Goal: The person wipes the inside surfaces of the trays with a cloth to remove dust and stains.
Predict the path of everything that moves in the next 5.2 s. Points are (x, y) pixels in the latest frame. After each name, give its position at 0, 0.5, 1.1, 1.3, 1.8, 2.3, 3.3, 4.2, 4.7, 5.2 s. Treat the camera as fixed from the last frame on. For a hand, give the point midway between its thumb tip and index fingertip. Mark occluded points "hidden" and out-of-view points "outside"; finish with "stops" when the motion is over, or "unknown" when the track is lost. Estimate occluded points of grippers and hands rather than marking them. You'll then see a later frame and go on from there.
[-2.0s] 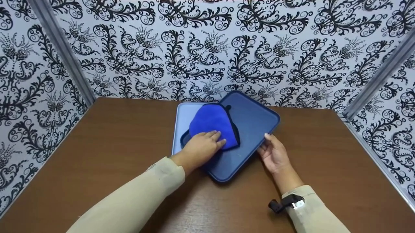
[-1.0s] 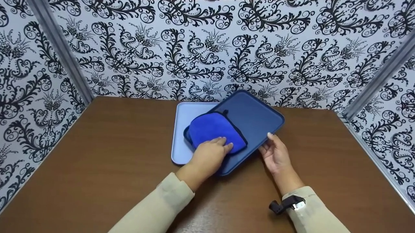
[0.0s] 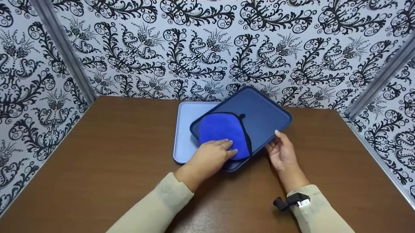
blue cloth with black trim: (224, 136) (215, 129) (206, 124) (206, 124) (215, 130) (224, 138) (241, 145) (234, 144) (230, 139) (208, 132)
dark blue tray: (241, 127) (241, 129) (243, 129) (244, 129) (247, 126) (249, 123) (266, 117) (277, 120) (276, 122) (274, 122)
left hand: (234, 154) (225, 148) (216, 141) (217, 142) (226, 149) (235, 156) (235, 142) (228, 135) (221, 131) (197, 125)
right hand: (275, 132) (276, 133) (278, 133) (278, 133) (281, 132) (282, 131) (296, 131) (302, 131) (300, 134) (298, 139)

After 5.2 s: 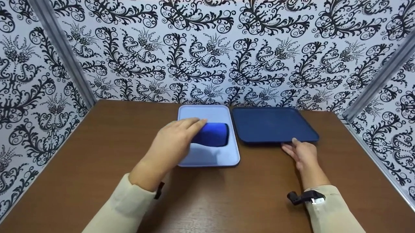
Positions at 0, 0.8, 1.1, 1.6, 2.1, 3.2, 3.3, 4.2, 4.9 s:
blue cloth with black trim: (209, 135) (179, 125) (177, 123) (176, 123) (168, 120) stops
left hand: (198, 128) (169, 119) (166, 118) (165, 117) (156, 115) stops
right hand: (297, 142) (297, 145) (296, 146) (278, 141) (254, 145) (237, 152) stops

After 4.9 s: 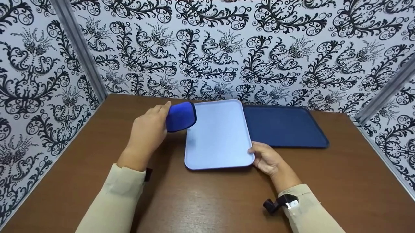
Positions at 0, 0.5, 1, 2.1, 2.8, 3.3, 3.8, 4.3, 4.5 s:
blue cloth with black trim: (180, 116) (177, 110) (190, 112) (188, 121) (198, 126) (210, 133) (213, 134) (207, 133) (202, 132)
light blue tray: (218, 135) (217, 125) (220, 120) stops
left hand: (168, 112) (164, 109) (185, 119) (198, 132) (211, 141) (224, 149) (224, 153) (214, 153) (209, 151)
right hand: (247, 149) (247, 145) (248, 141) (246, 140) (243, 139) (242, 140) (243, 139) (247, 140) (249, 139)

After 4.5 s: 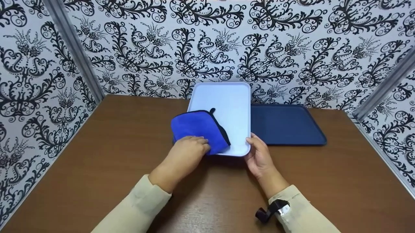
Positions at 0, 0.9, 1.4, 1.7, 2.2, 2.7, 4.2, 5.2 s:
blue cloth with black trim: (199, 131) (189, 125) (190, 127) (196, 127) (214, 126) (220, 124) (194, 112) (204, 112)
light blue tray: (219, 118) (220, 117) (217, 120) (215, 120) (214, 121) (212, 122) stops
left hand: (206, 151) (197, 138) (203, 137) (213, 136) (231, 135) (235, 139) (199, 123) (214, 123)
right hand: (246, 138) (246, 137) (243, 138) (241, 139) (240, 140) stops

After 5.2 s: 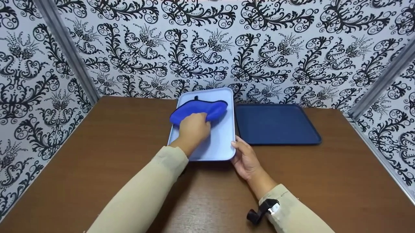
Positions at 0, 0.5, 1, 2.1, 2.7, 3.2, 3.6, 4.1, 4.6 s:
blue cloth with black trim: (198, 113) (207, 113) (216, 114) (194, 108) (185, 106) (182, 105) (182, 103) (191, 102) (200, 100)
light blue tray: (203, 124) (202, 125) (202, 125) (200, 127) (198, 128) (198, 130) stops
left hand: (208, 123) (217, 124) (221, 128) (194, 119) (185, 116) (185, 116) (191, 116) (202, 113) (212, 113)

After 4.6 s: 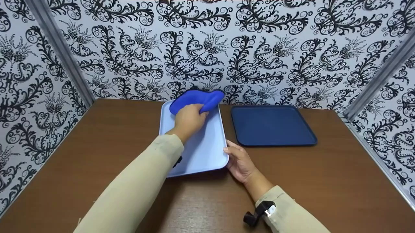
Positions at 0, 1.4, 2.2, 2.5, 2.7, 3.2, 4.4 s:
blue cloth with black trim: (196, 102) (189, 107) (178, 107) (178, 108) (178, 107) (186, 110) (207, 115)
light blue tray: (192, 134) (194, 132) (194, 131) (194, 132) (194, 132) (193, 133) (198, 127)
left hand: (208, 115) (189, 119) (179, 120) (180, 119) (184, 120) (194, 124) (209, 129)

